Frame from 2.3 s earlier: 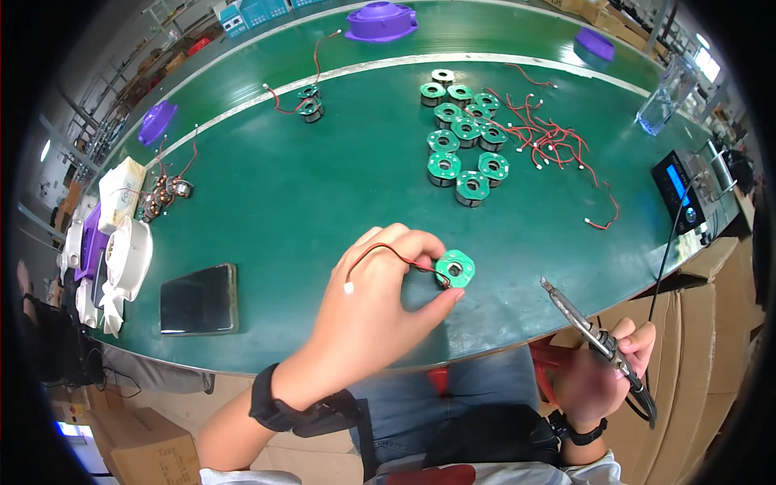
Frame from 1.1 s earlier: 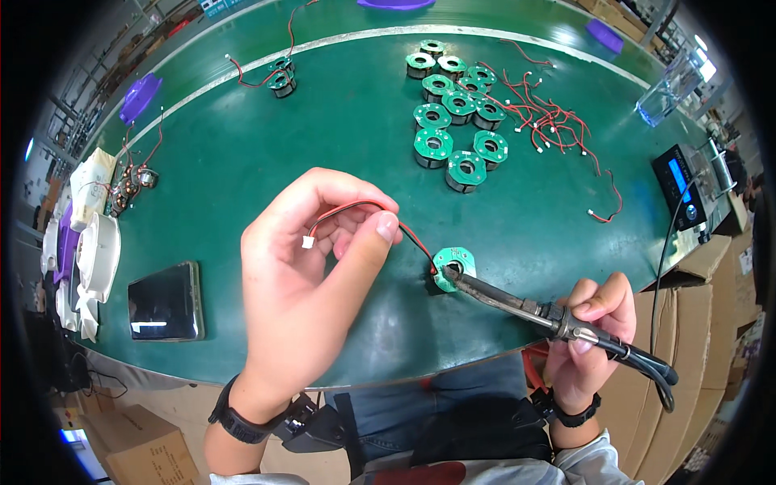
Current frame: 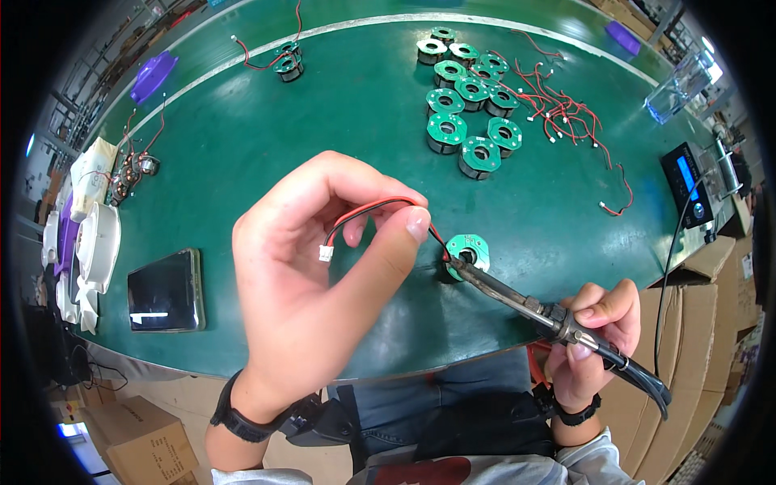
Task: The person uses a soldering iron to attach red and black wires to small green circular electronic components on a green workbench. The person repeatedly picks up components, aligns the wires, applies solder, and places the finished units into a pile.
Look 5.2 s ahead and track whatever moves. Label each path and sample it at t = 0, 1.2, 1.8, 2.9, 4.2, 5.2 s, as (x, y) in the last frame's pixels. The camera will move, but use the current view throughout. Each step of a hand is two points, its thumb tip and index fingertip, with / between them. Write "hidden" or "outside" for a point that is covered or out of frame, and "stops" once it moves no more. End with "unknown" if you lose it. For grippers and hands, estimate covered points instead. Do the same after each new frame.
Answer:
soldering iron: (564, 325) (572, 323) (560, 320) (553, 324) (599, 288) (716, 194)
green circular component: (467, 256) (456, 259) (448, 259) (448, 259) (437, 260) (446, 259)
red and black wire with white plug: (390, 200) (388, 219) (350, 229) hidden (341, 254) (387, 247)
left hand: (406, 223)/(404, 207) (409, 234)/(403, 221) (360, 238)/(357, 225) unknown
right hand: (571, 343)/(591, 314) (574, 339)/(596, 310) (576, 332)/(589, 307) (562, 340)/(584, 314) (605, 316)/(615, 253) (728, 212)/(701, 193)

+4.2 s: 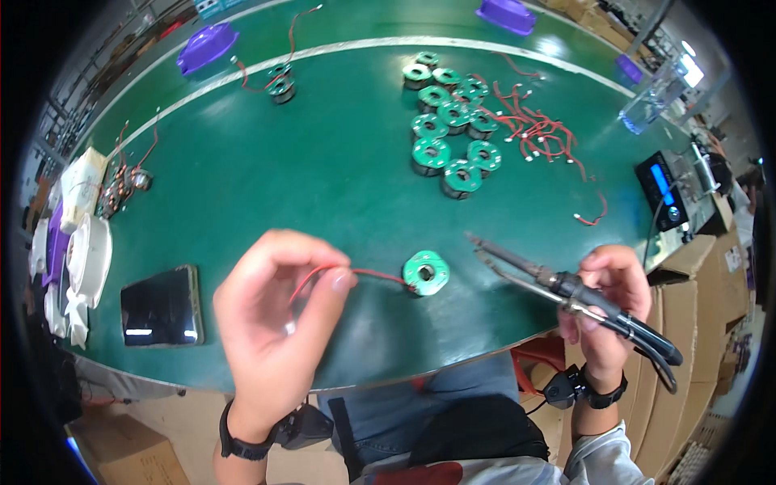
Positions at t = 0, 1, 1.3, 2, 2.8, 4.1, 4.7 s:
soldering iron: (575, 291) (677, 200) (706, 181) (750, 238) (694, 227) hidden hidden
red and black wire with white plug: (343, 269) (370, 257) stops
large open cardboard box: (679, 364) (679, 364) (636, 369) (641, 377) (665, 369) (617, 419) (624, 416)
left hand: (345, 278)/(338, 263) (427, 426)/(423, 394) (584, 342)/(594, 283) (586, 327)/(579, 334) (524, 289)/(521, 278) (589, 380)/(595, 369) (588, 381)/(594, 367)
right hand: (581, 316)/(589, 259) (689, 214)/(664, 200) (728, 164)/(710, 181) unknown

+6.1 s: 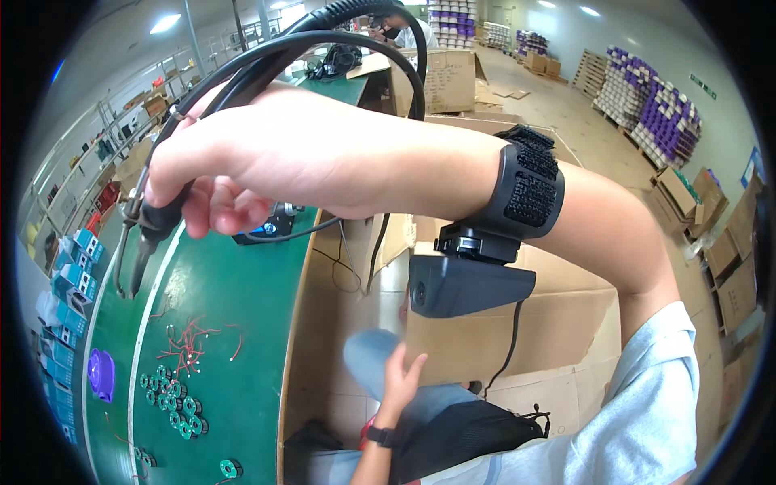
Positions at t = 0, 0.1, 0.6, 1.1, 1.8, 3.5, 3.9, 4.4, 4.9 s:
soldering iron: (164, 209) (164, 212) (200, 186) (64, 213) hidden (245, 440) (249, 439) (255, 447) (262, 448)
large open cardboard box: (509, 273) (508, 262) (470, 280) (261, 474) stops
left hand: (425, 354)/(422, 342) (419, 364)/(417, 353) (407, 359)/(403, 346) (370, 332)/(338, 314) (287, 348)/(289, 341) outside outside outside outside
right hand: (168, 189)/(194, 221) (167, 188)/(194, 221) (213, 155)/(227, 190) (138, 164)/(151, 197) unknown

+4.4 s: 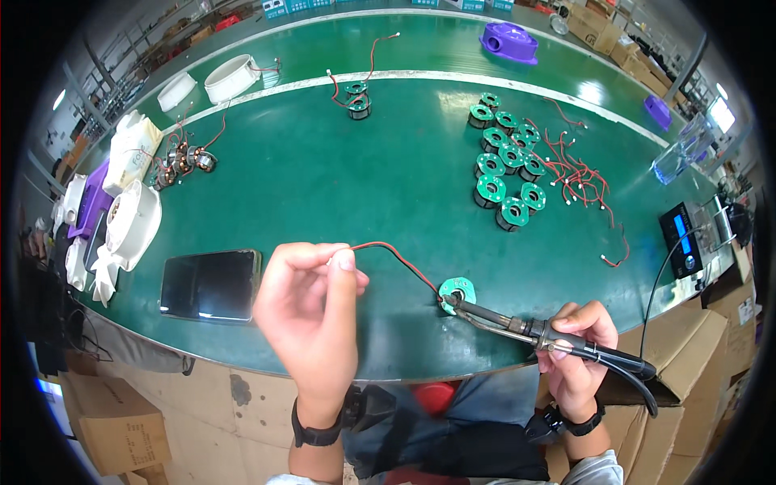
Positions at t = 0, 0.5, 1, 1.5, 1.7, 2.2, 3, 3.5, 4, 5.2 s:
soldering iron: (542, 335) (543, 345) (537, 348) (536, 349) (534, 348) (537, 346) (583, 290) (537, 336) (538, 340) (532, 340)
red and black wire with white plug: (392, 247) (387, 251) (385, 251) (381, 251) (382, 247) (397, 251) (361, 257) (353, 259) hidden (343, 261)
left hand: (348, 258)/(341, 255) (340, 261)/(330, 260) (340, 261)/(329, 259) (337, 255)/(329, 247) (338, 245)/(330, 237) (352, 233)/(348, 226) (323, 264)/(317, 257) (317, 267)/(312, 257) unknown
right hand: (551, 344)/(562, 328) (542, 358)/(561, 344) (536, 361)/(556, 345) (535, 362)/(557, 346) (536, 361)/(556, 346) (537, 357)/(559, 343) (597, 296)/(610, 267) (548, 351)/(571, 320) (543, 356)/(572, 325) (537, 359)/(569, 327)

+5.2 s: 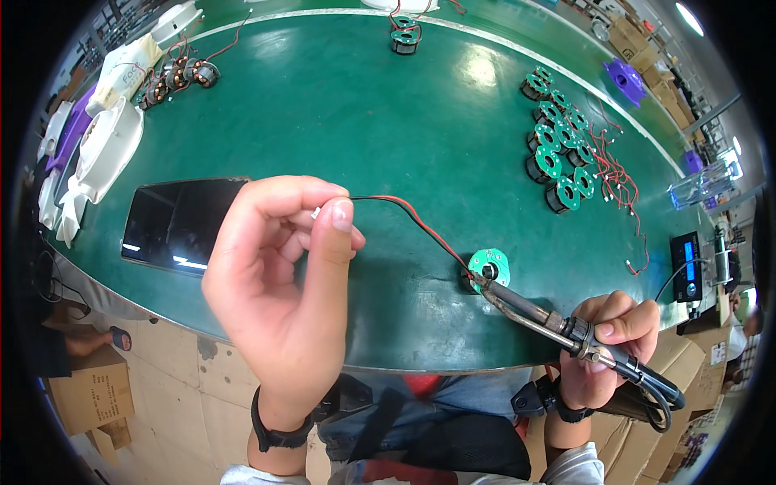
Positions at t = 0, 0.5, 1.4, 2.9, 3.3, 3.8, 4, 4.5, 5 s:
soldering iron: (580, 338) (577, 337) (573, 326) (553, 311) (546, 323) (536, 325) (536, 325) (533, 328) (529, 331)
red and black wire with white plug: (406, 206) (426, 214) (495, 280) (448, 193) (453, 195) (443, 196) (443, 196) (458, 195) (456, 189)
left hand: (343, 209)/(334, 198) (361, 194)/(350, 187) (458, 286)/(434, 269) (396, 158)/(409, 67) (376, 136)/(400, 23) (395, 144)/(410, 55) (391, 136)/(404, 48) (416, 130)/(418, 74) (438, 128)/(409, 140)
right hand: (590, 361)/(613, 330) (590, 357)/(602, 333) (577, 334)/(595, 321) (564, 315)/(580, 308) (555, 325)/(573, 316) (545, 333)/(566, 322) (544, 334)/(565, 322) (542, 338)/(562, 324) (539, 341)/(560, 330)

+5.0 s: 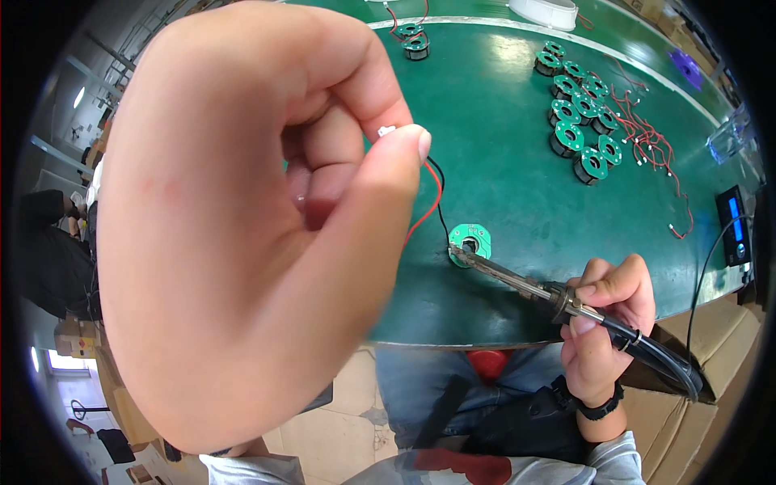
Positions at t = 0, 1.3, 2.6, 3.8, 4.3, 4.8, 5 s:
soldering iron: (563, 302) (578, 333) (563, 327) (564, 319) stops
red and black wire with white plug: (438, 182) hidden hidden (392, 234) (392, 238) stops
left hand: (416, 139)/(393, 155) (379, 220)/(373, 232) (332, 229)/(322, 223) (374, 204)/(363, 211) (375, 209)/(359, 212) (356, 208)/(351, 214) (373, 211)/(366, 214)
right hand: (571, 311)/(593, 299) (573, 379)/(620, 328) (558, 361)/(606, 319) (559, 336)/(595, 313) (553, 330)/(589, 311) (557, 318)/(589, 309) (555, 316)/(587, 309)

